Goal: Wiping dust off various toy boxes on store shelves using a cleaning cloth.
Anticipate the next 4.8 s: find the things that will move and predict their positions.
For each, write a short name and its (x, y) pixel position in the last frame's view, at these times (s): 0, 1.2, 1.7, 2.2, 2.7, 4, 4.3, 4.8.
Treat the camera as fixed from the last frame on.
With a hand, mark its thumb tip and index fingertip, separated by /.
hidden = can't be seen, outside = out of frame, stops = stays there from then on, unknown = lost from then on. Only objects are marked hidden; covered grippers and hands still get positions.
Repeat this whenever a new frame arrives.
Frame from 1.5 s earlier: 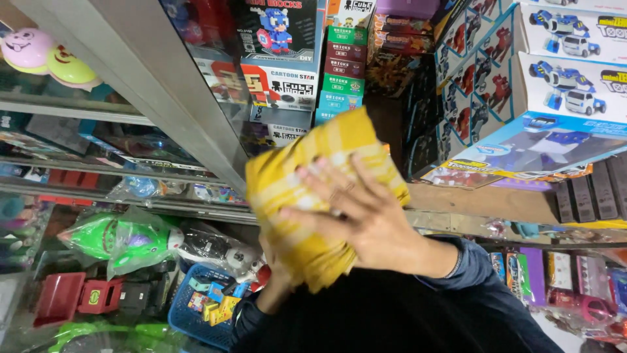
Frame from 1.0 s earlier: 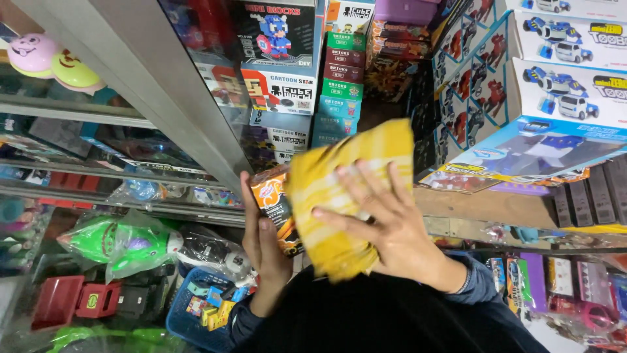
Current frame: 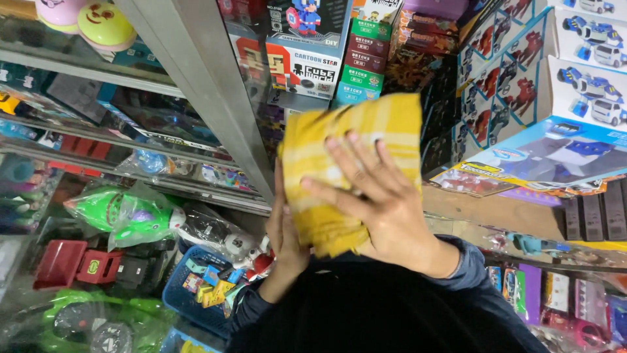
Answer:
yellow checked cleaning cloth: (348, 169) (349, 225) (379, 205) (386, 203) (364, 195) (353, 222) (367, 187) (377, 179)
Roboman toy box with orange fox: hidden (319, 177) (305, 192) (307, 200) (289, 205) (305, 182) (290, 210) (291, 209)
left hand: (288, 202)/(293, 172) (273, 216)/(245, 171) (262, 219)/(237, 173) (271, 226)/(247, 177) (291, 239)/(273, 191) (260, 223)/(239, 177) (279, 227)/(260, 179) (264, 227)/(243, 180)
right hand: (324, 237)/(300, 188) (355, 251)/(323, 242) (369, 253)/(338, 227) (359, 290)/(334, 231) (337, 262)/(309, 225) (344, 269)/(314, 245) (334, 257)/(304, 221) (332, 253)/(319, 206)

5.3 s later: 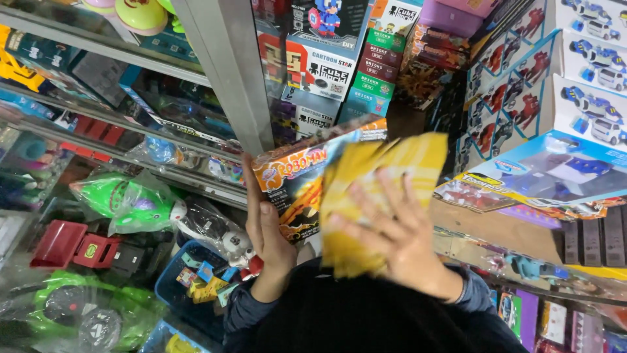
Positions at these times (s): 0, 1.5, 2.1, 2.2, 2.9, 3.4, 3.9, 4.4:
yellow checked cleaning cloth: (378, 199) (379, 206) (443, 214) (440, 215) (372, 211) (378, 199) (382, 196) (371, 193)
Roboman toy box with orange fox: (309, 184) (294, 201) (346, 199) (351, 202) (298, 229) (301, 218) (306, 217) (298, 217)
left hand: (261, 202)/(242, 158) (225, 220)/(215, 172) (312, 206)/(288, 168) (315, 205)/(303, 165) (270, 244)/(280, 173) (272, 217)/(294, 179) (275, 217)/(291, 195) (287, 216)/(308, 205)
right hand: (349, 245)/(329, 219) (364, 243)/(363, 205) (447, 246)/(446, 205) (439, 251)/(439, 213) (361, 283)/(337, 237) (366, 245)/(337, 221) (355, 255)/(337, 217) (350, 236)/(312, 220)

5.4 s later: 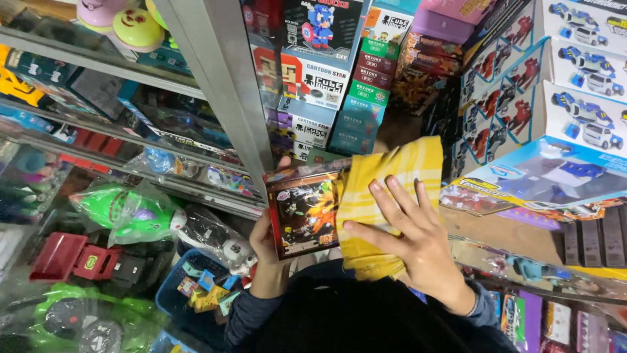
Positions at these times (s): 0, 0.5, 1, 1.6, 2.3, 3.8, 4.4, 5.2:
yellow checked cleaning cloth: (388, 204) (366, 210) (338, 218) (348, 204) (371, 201) (354, 209) (351, 215) (394, 204)
Roboman toy box with orange fox: (312, 211) (301, 202) (311, 171) (304, 188) (292, 214) (275, 209) (283, 216) (323, 220)
left hand: (266, 208)/(287, 178) (266, 206)/(282, 170) (268, 213)/(289, 197) (283, 223)/(306, 199) (245, 217)/(261, 175) (222, 219)/(236, 166) (248, 219)/(265, 181) (265, 237)/(272, 172)
right hand: (369, 260)/(341, 233) (363, 256)/(320, 247) (339, 265)/(296, 259) (325, 257)/(282, 246) (353, 250)/(323, 235) (338, 258)/(303, 251) (346, 248)/(312, 233) (391, 221)/(393, 195)

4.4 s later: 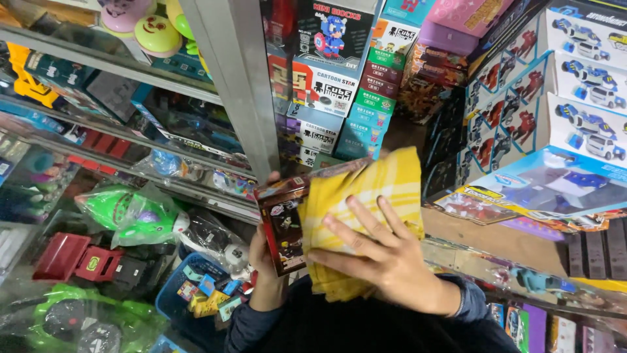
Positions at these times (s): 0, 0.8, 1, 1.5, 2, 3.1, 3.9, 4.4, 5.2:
yellow checked cleaning cloth: (361, 222) (402, 212) (411, 210) (427, 247) (477, 266) (465, 230) (463, 227) (471, 234) (592, 316)
Roboman toy box with orange fox: (292, 221) (331, 226) (347, 222) (367, 202) (404, 160) (449, 100) (442, 91) (452, 85) (452, 85)
left hand: (258, 222)/(275, 186) (275, 241)/(284, 177) (344, 236)/(308, 167) (349, 206)/(334, 155) (394, 167)/(376, 122) (424, 104)/(427, 68) (423, 95)/(420, 57) (432, 115)/(443, 71) (572, 290)/(587, 241)
right hand: (354, 254)/(322, 238) (398, 229)/(401, 203) (413, 222)/(418, 199) (436, 253)/(430, 228) (480, 277)/(468, 242) (474, 243)/(457, 224) (471, 237)/(452, 225) (475, 247)/(461, 223) (612, 327)/outside

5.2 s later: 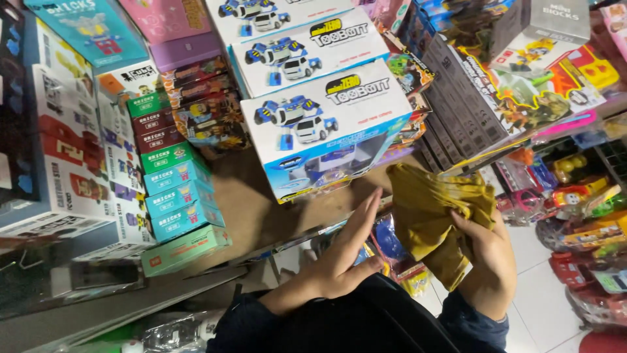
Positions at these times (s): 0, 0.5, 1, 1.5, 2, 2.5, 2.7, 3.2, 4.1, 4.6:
yellow checked cleaning cloth: (441, 218) (462, 141) (441, 128) (431, 132) (447, 142) (479, 184) (484, 202) (497, 225) (400, 237) (349, 256)
Roboman toy box with green figure: (409, 69) (409, 69) (409, 69) (396, 36) (418, 32) (453, 77) (459, 93) (446, 162) (300, 273) (244, 316)
left hand: (383, 259)/(375, 196) (429, 163)/(400, 121) (415, 112)/(384, 82) (409, 109)/(379, 83) (427, 135)/(386, 98) (426, 158)/(408, 132) (432, 162)/(413, 145) (396, 221)/(380, 202) (279, 291)/(208, 246) (237, 324)/(159, 295)
right hand: (455, 218)/(457, 194) (474, 139)/(477, 97) (458, 124)/(450, 115) (451, 125)/(444, 122) (462, 149)/(449, 104) (509, 186)/(494, 151) (522, 203)/(503, 176) (513, 219)/(503, 195) (397, 264)/(398, 228) (340, 305)/(331, 254)

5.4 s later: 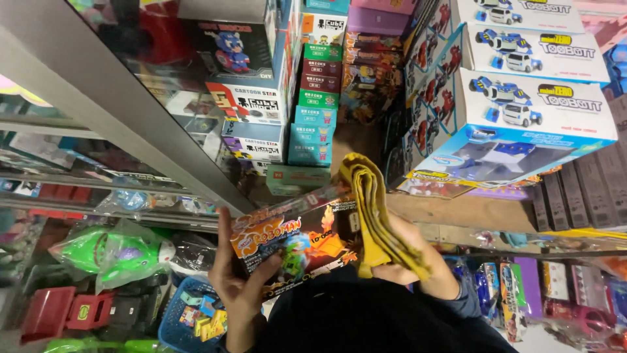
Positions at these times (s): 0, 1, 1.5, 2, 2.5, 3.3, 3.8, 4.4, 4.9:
yellow checked cleaning cloth: (377, 221) (383, 220) (383, 211) (401, 213) (368, 233) (407, 207) (393, 221) (390, 214) (371, 223)
Roboman toy box with green figure: (299, 240) (287, 217) (293, 224) (305, 239) (283, 222) (311, 247) (296, 247) (300, 235) (281, 235)
left hand: (276, 258)/(222, 210) (263, 232)/(202, 187) (273, 245)/(226, 200) (273, 249)/(226, 198) (257, 241)/(202, 198) (286, 262)/(248, 207) (259, 259)/(204, 213) (264, 248)/(215, 200) (255, 243)/(201, 204)
right hand: (359, 262)/(356, 218) (376, 241)/(371, 222) (381, 239)/(376, 221) (382, 250)/(380, 230) (352, 273)/(341, 242) (295, 214)/(287, 196) (294, 218)/(285, 199) (352, 277)/(336, 247) (371, 246)/(359, 214)

